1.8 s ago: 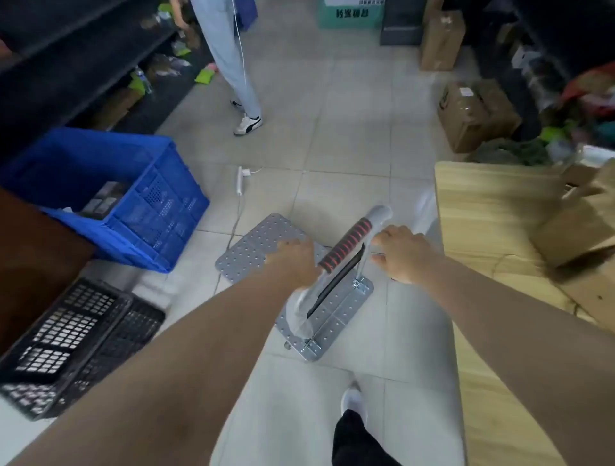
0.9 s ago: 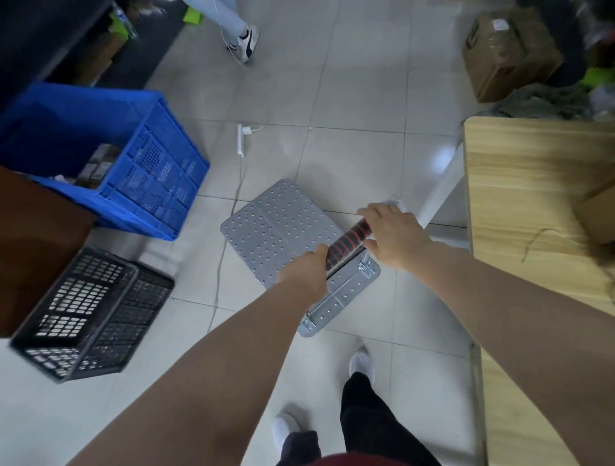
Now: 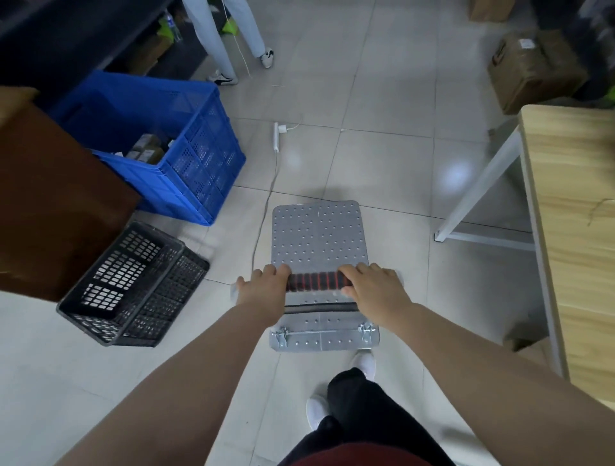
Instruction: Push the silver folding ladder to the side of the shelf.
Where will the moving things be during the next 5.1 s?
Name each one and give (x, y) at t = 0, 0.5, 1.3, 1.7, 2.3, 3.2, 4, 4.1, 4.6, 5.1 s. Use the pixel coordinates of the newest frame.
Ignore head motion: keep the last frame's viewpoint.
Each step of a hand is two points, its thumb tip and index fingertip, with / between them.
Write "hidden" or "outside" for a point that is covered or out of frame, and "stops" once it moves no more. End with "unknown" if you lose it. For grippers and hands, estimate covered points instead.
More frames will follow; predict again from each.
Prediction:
silver folding platform cart: (322, 272) (315, 259) (286, 208) (284, 181) (308, 126) (308, 65) (347, 15) (348, 10) outside outside
left hand: (279, 296)/(284, 275) (293, 274)/(286, 262) (270, 216)/(272, 206) (258, 178)/(261, 170) (285, 127)/(285, 121) (291, 64)/(297, 56) (336, 10)/(336, 9) (339, 5)/(339, 5) outside outside
right hand: (344, 286)/(342, 271) (332, 271)/(323, 253) (309, 217)/(306, 205) (294, 180)/(292, 169) (322, 125)/(317, 115) (324, 60)/(323, 55) (362, 10)/(361, 6) (365, 4)/(364, 2) outside outside

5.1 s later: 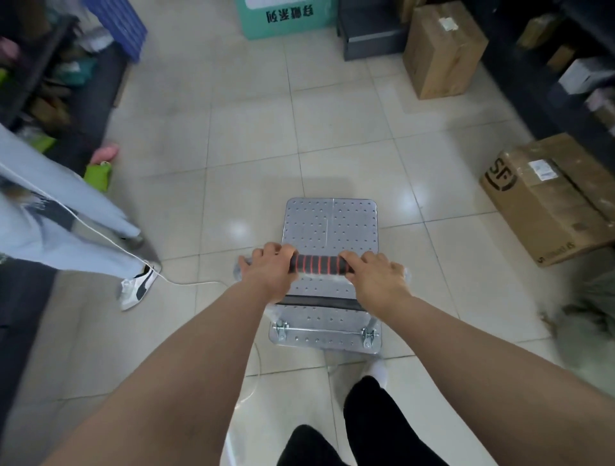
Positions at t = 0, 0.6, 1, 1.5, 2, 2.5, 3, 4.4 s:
silver folding platform cart: (328, 271) (325, 194) (318, 152) (323, 112) (331, 79) (334, 42) (343, 17) outside
left hand: (295, 268)/(294, 253) (317, 169)/(313, 163) (309, 119)/(306, 115) (300, 74)/(297, 71) (314, 37)/(310, 36) outside/(325, 2) outside outside
right hand: (351, 270)/(343, 253) (362, 168)/(355, 157) (348, 119)/(345, 112) (336, 77)/(330, 68) (345, 35)/(341, 31) outside outside outside

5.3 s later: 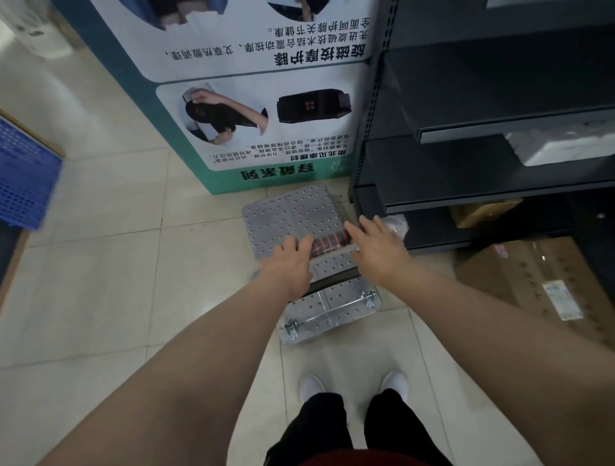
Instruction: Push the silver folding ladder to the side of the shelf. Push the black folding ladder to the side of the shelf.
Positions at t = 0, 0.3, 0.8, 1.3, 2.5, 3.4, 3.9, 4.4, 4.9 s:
silver folding platform cart: (312, 260) (310, 260) (331, 267) (331, 267) hidden hidden hidden hidden hidden
left hand: (310, 271)/(310, 236) (304, 271)/(306, 236) (280, 312)/(268, 290) outside unknown
right hand: (355, 249)/(349, 217) (356, 252)/(347, 218) (337, 279)/(310, 259) outside/(299, 457) unknown

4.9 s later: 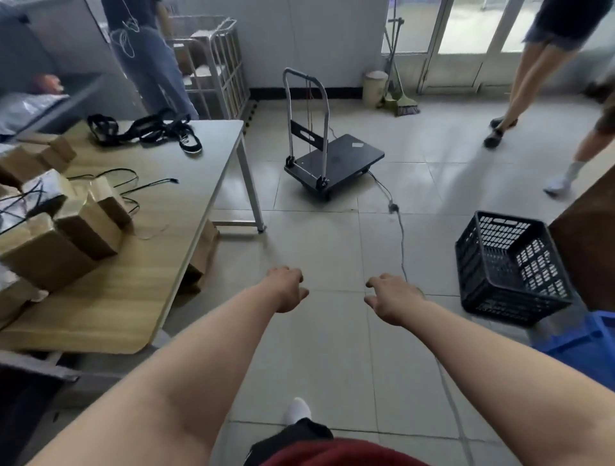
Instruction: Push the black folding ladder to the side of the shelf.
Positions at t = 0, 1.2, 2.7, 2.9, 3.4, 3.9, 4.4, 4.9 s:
black folding platform cart: (332, 159) (332, 159) (331, 156) (332, 155) (324, 157) (313, 171) (312, 184) (316, 190)
left hand: (307, 290)/(297, 278) (307, 110)/(302, 111) (298, 74)/(297, 77) (296, 72)/(297, 75) (282, 73)/(284, 74) (266, 80)/(268, 80) (263, 84)/(267, 86) (273, 85)/(277, 87)
right hand: (367, 294)/(368, 282) (334, 105)/(336, 106) (304, 77)/(307, 81) (305, 74)/(308, 77) (293, 77)/(295, 79) (268, 85)/(272, 87) (258, 89)/(263, 93) (263, 89)/(268, 96)

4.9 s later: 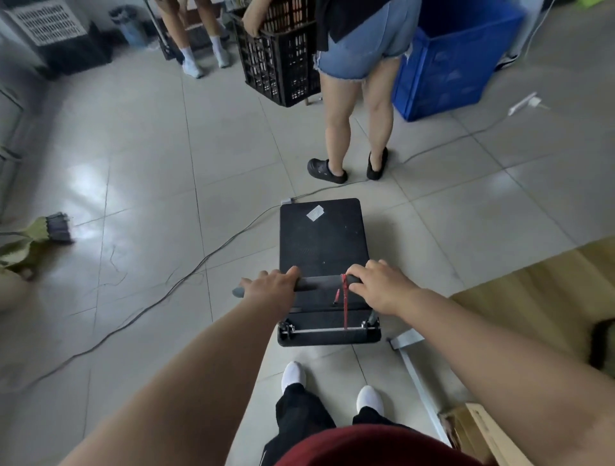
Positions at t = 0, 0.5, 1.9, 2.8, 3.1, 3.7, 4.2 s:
black folding platform cart: (326, 270) (302, 255) (359, 138) (458, 99) (484, 85) (566, 48) outside
left hand: (285, 296)/(293, 280) (264, 267)/(272, 257) (352, 145)/(360, 145) (436, 98)/(441, 102) (469, 81)/(474, 88) (551, 50)/(555, 56) outside
right hand: (350, 282)/(350, 275) (325, 272)/(327, 265) (388, 169)/(393, 168) (470, 122)/(475, 123) (504, 106)/(507, 106) (586, 72)/(587, 74) outside

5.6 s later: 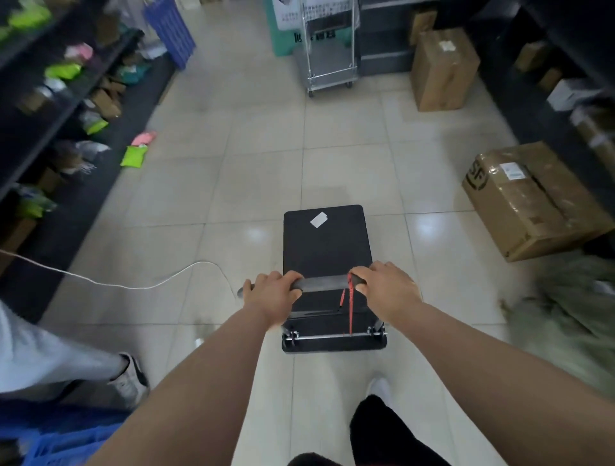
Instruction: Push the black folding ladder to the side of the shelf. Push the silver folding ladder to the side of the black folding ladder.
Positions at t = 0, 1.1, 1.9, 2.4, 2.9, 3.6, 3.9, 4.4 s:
black folding platform cart: (330, 275) (311, 167) (291, 118) (279, 92) (275, 76) (273, 69) stops
left hand: (294, 285)/(298, 280) (286, 112)/(289, 114) (275, 52)/(276, 55) (264, 27)/(264, 31) (260, 10)/(260, 14) outside/(262, 4) outside outside
right hand: (360, 280)/(351, 270) (330, 104)/(324, 105) (305, 40)/(302, 44) (289, 18)/(287, 21) (283, 1)/(280, 4) outside outside outside

